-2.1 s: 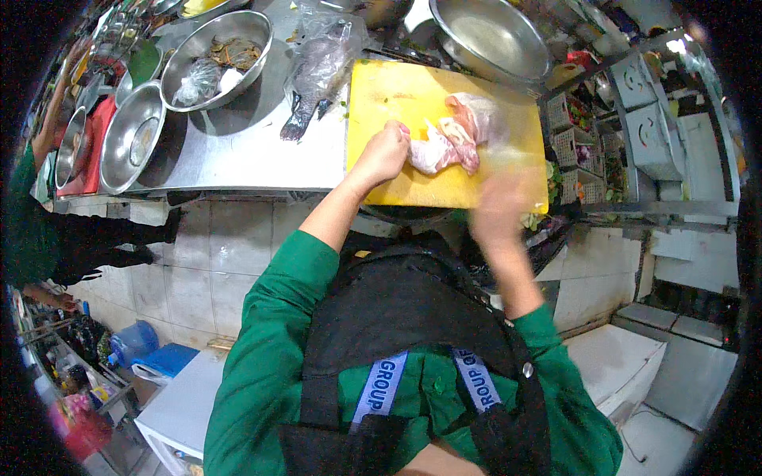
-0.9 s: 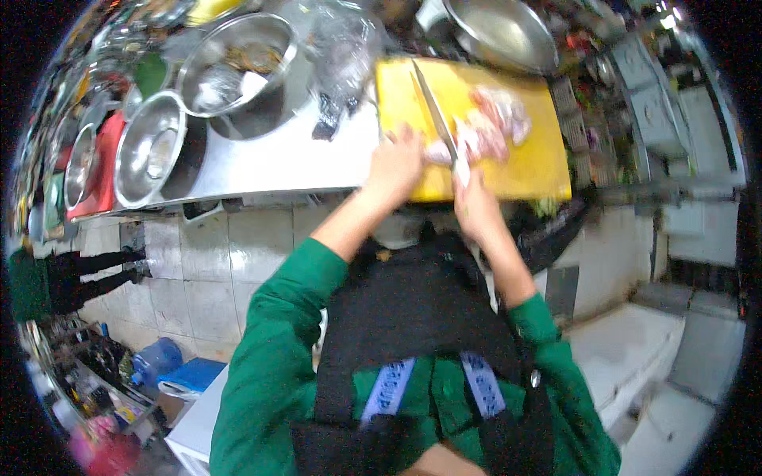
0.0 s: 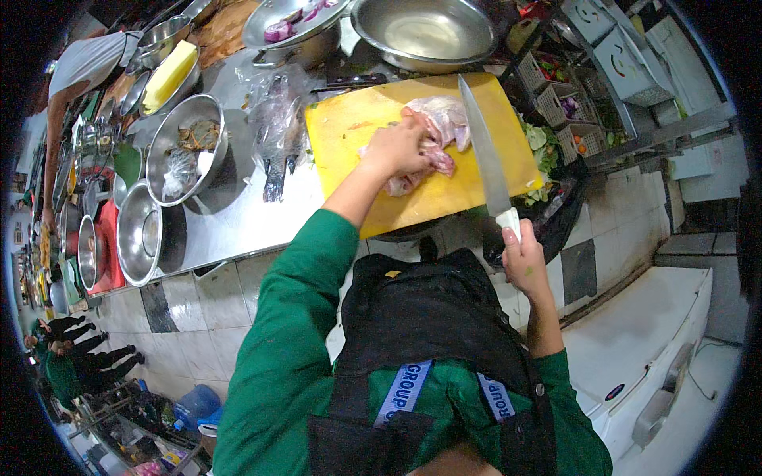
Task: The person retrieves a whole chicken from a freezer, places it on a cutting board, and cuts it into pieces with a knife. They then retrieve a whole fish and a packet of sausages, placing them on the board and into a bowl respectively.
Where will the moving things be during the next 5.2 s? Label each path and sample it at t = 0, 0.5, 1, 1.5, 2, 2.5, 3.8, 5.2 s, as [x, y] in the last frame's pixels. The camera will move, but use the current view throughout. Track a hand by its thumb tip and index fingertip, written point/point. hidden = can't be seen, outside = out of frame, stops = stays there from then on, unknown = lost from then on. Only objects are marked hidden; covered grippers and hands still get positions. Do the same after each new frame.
large white-handled knife: [488, 161] [438, 142] [400, 210] [396, 154] [585, 72] [432, 216] [338, 177] [553, 203]
raw chicken leg piece: [401, 182] [401, 182] [401, 182] [401, 182] [401, 182] [401, 182] [278, 190] hidden
pink raw chicken chunk: [436, 156] [419, 154] [289, 113] [374, 178] [356, 185] [384, 166] hidden hidden
left hand: [427, 158]/[421, 134] [410, 160]/[397, 156] [300, 111]/[286, 118] [374, 211]/[370, 191] [249, 201]/[230, 207] [379, 174]/[362, 149] [283, 154]/[263, 149] [451, 120]/[463, 114]
right hand: [507, 230]/[512, 236] [463, 201]/[477, 202] [459, 247]/[468, 238] [439, 222]/[454, 216] [475, 170]/[487, 158] [460, 263]/[476, 257] [371, 212]/[384, 203] [543, 255]/[536, 255]

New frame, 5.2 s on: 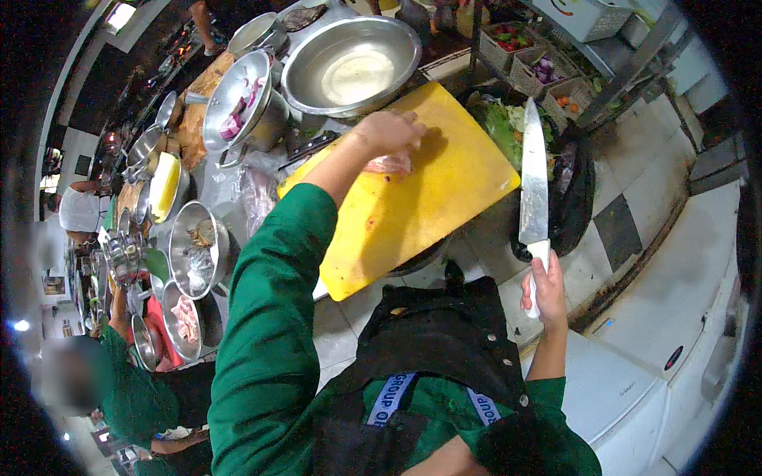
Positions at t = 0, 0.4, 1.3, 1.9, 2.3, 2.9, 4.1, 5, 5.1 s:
large white-handled knife: [535, 196] [438, 193] [390, 228] [348, 169] [389, 226] [415, 207] [382, 226] [459, 182] [511, 165]
raw chicken breast and wing piece: [391, 157] [366, 189] [366, 214] [354, 217] [350, 224] [323, 213] stops
left hand: [407, 150]/[418, 138] [330, 171]/[329, 180] [335, 232]/[327, 231] [312, 248]/[306, 259] [293, 245]/[296, 257] [386, 222]/[372, 187] [372, 200]/[341, 187] [320, 204]/[298, 186] [314, 211]/[296, 189]
right hand: [536, 257]/[532, 257] [476, 251]/[483, 249] [422, 252]/[429, 252] [375, 217]/[394, 194] [432, 267]/[448, 249] [442, 276]/[454, 267] [417, 262]/[419, 263] [488, 221]/[497, 225] [516, 207]/[530, 209]

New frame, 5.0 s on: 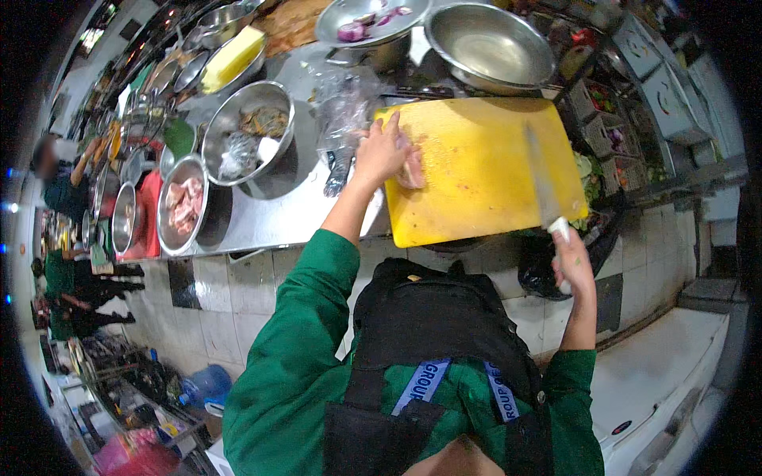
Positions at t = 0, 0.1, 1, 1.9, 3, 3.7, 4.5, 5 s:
large white-handled knife: [544, 190] [587, 199] [506, 188] [491, 188] [500, 210] [577, 221] [557, 183] [527, 216]
raw chicken breast and wing piece: [407, 164] [406, 162] [455, 172] [459, 192] [434, 176] [541, 186] [543, 188] [471, 148]
left hand: [415, 147]/[395, 119] [400, 150]/[388, 122] [443, 205]/[424, 210] [430, 226]/[419, 229] [437, 172]/[444, 146] [536, 192]/[526, 177] [539, 210]/[536, 206] [490, 188]/[480, 149]
right hand: [555, 234]/[556, 241] [579, 233]/[585, 241] [515, 257]/[521, 258] [510, 240]/[524, 238] [516, 267]/[528, 269] [571, 272]/[580, 274] [564, 232]/[573, 234] [546, 255]/[543, 257]

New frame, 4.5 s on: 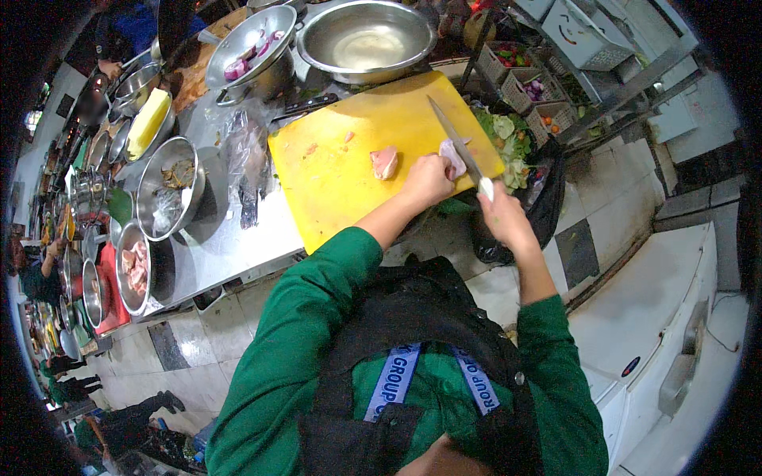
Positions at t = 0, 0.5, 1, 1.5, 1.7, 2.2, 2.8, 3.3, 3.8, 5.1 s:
large white-handled knife: [461, 148] [438, 189] [266, 212] [373, 144] [389, 163] [421, 161] [413, 189] [409, 238] [403, 288] [356, 147]
raw chicken breast and wing piece: [451, 158] [366, 143] [171, 200] hidden hidden hidden hidden hidden hidden hidden
shallow steel bowl: [133, 269] [133, 269] [133, 269] [133, 269] [135, 271] [116, 255] [103, 156] [93, 140] hidden hidden
left hand: [451, 181]/[446, 177] [393, 175]/[373, 141] [211, 202]/[195, 204] [146, 309]/[152, 315] [147, 295]/[149, 298] [121, 295]/[112, 284] [102, 187]/[99, 181] [101, 143]/[97, 159] [102, 104]/[105, 101] [267, 184]/[275, 169]
right hand: [482, 194]/[495, 193] [470, 223]/[469, 226] [315, 233]/[317, 230] [419, 189]/[428, 170] [425, 216]/[447, 198] [429, 217]/[441, 210] [398, 254]/[410, 252] [378, 318]/[386, 322] [363, 337]/[376, 335] [389, 120]/[395, 104]

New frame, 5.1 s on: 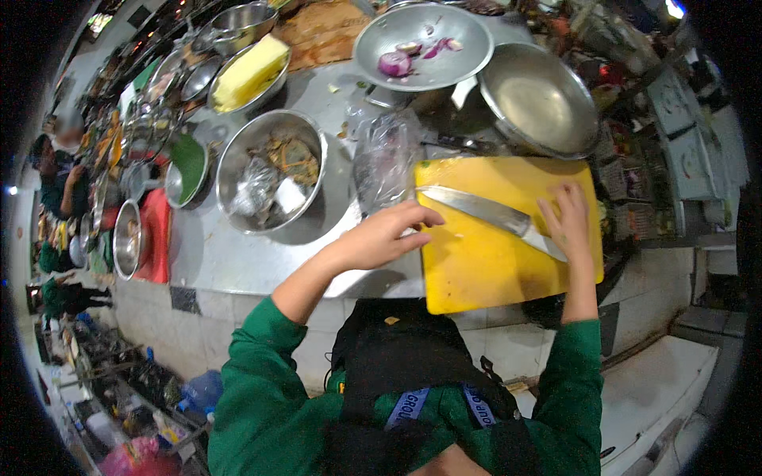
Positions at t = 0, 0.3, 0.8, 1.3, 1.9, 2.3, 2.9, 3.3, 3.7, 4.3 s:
whole dark fish: [385, 169] [385, 169] [385, 169] [385, 169] [380, 165] [360, 203] [354, 226] [358, 224] [348, 226] [412, 192]
clear plastic bag: [388, 149] [388, 149] [388, 149] [388, 149] [374, 142] [354, 194] [362, 202] [375, 201] [372, 203] [599, 136]
left hand: [430, 243]/[438, 225] [437, 246]/[447, 228] [545, 135]/[543, 129] [518, 133]/[524, 124] [340, 270]/[335, 256] [372, 240]/[342, 224] [347, 231]/[353, 205] [354, 231]/[353, 201] [346, 236]/[342, 215] [400, 217]/[383, 191]
right hand: [543, 206]/[553, 192] [544, 140]/[543, 139] [545, 149]/[550, 140] [538, 169]/[538, 156] [368, 142]/[384, 109] [356, 155]/[360, 159] [372, 179]/[373, 187] [390, 176]/[398, 175] [385, 160]/[389, 167] [663, 156]/[656, 133]

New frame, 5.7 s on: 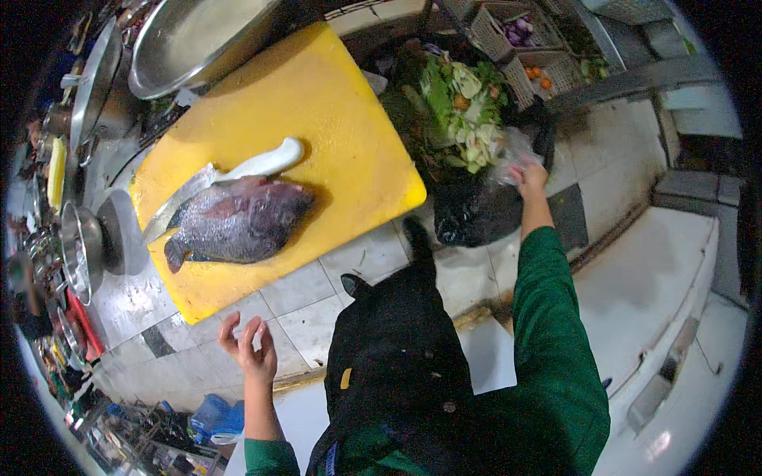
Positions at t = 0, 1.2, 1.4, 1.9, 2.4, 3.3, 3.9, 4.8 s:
left hand: [260, 329]/[254, 322] outside outside outside outside outside outside outside
right hand: [521, 158]/[522, 151] [292, 324]/[284, 318] [241, 415]/[237, 412] unknown

